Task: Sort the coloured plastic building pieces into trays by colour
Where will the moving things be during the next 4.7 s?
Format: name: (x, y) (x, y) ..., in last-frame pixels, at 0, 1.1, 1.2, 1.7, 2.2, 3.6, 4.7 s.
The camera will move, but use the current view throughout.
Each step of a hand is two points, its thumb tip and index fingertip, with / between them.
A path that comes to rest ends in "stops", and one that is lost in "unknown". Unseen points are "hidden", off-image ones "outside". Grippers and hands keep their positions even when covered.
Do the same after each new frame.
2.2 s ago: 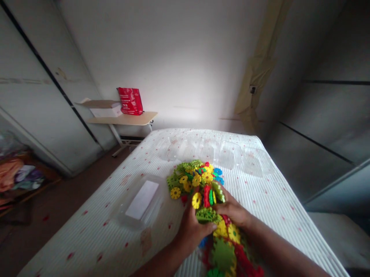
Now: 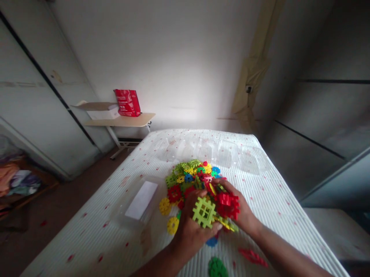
pile of coloured plastic building pieces: (201, 202) (204, 209) (204, 209) (203, 213) (206, 215) stops
left hand: (216, 223)/(206, 194) (192, 165)/(186, 163) (193, 165)/(188, 163) (199, 169)/(198, 165) (202, 173)/(200, 165) (188, 251)/(179, 203) (203, 205)/(193, 193)
right hand: (215, 204)/(214, 183) (200, 173)/(202, 164) (199, 174)/(201, 165) (197, 177)/(195, 163) (206, 178)/(208, 165) (219, 201)/(217, 178) (208, 178)/(208, 174)

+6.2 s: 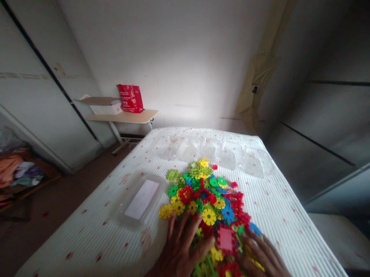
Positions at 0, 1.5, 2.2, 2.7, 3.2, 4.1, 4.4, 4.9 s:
left hand: (203, 275)/(211, 242) (198, 185)/(203, 175) (201, 170)/(204, 170) (209, 168)/(208, 162) (208, 177)/(208, 170) (190, 211)/(205, 213) (187, 212)/(194, 219) (180, 258)/(190, 251)
right hand: outside/(242, 254) (225, 226)/(216, 197) (228, 181)/(225, 175) (214, 176)/(216, 166) (212, 177)/(213, 167) (225, 209)/(220, 203) (224, 199)/(220, 197) (206, 178)/(204, 174)

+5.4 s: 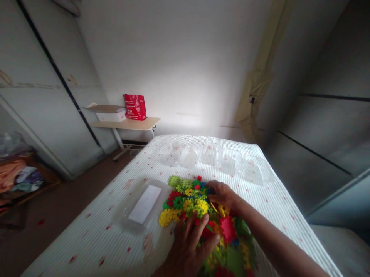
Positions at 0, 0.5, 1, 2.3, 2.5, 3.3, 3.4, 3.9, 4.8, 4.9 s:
pile of coloured plastic building pieces: (207, 220) (212, 219) (213, 226) (203, 211) (204, 207) (208, 211) (208, 211) (205, 209) (209, 212) (210, 212)
left hand: outside/(216, 237) (217, 276)/(216, 229) (188, 208)/(185, 192) outside/(221, 237) (219, 260)/(220, 218) (163, 230)/(167, 208) (158, 227)/(163, 208) (156, 220)/(159, 201) (199, 205)/(196, 191) (202, 209)/(201, 192)
right hand: (210, 197)/(206, 188) (206, 187)/(201, 184) (247, 206)/(242, 195) outside/(212, 246) (224, 253)/(212, 226) outside outside/(199, 274) (205, 218)/(197, 214) (225, 223)/(228, 194) (225, 221)/(228, 192)

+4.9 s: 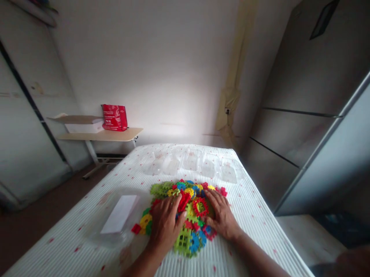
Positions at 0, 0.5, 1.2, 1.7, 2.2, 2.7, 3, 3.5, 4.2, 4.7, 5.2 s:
light green square building piece: hidden hidden hidden hidden hidden hidden hidden (222, 208) (223, 206) (212, 205) (217, 205)
left hand: (182, 211)/(181, 195) (179, 212)/(180, 198) (177, 194)/(182, 187) (188, 169)/(194, 168) (186, 174)/(193, 173) (168, 165)/(172, 160) (164, 191)/(172, 186) (163, 199)/(172, 195) (169, 202)/(177, 199) stops
right hand: (204, 219)/(206, 192) (204, 219)/(205, 195) (216, 184)/(212, 177) (210, 173)/(203, 170) (212, 180)/(204, 173) (219, 183)/(212, 179) (223, 188)/(218, 187) (232, 197)/(228, 197) (226, 206)/(225, 198) (214, 208)/(209, 200) (222, 201)/(217, 196)

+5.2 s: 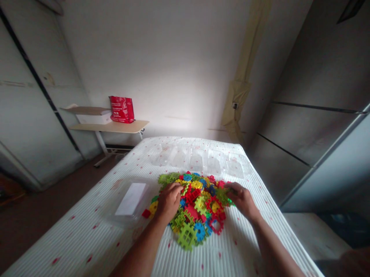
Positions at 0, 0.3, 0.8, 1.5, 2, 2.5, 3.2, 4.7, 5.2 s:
light green square building piece: (224, 196) (232, 198) (223, 201) (234, 188) (241, 162) (236, 165) (235, 169) stops
light green square building piece: hidden hidden hidden hidden hidden hidden hidden (213, 184) (191, 188)
right hand: (229, 194)/(224, 189) (238, 194)/(233, 192) (230, 202)/(229, 199) (235, 196)/(234, 188) (243, 161)/(246, 161) (233, 154)/(236, 157) (217, 195)/(215, 195) (218, 186)/(218, 182) (195, 187)/(193, 182)

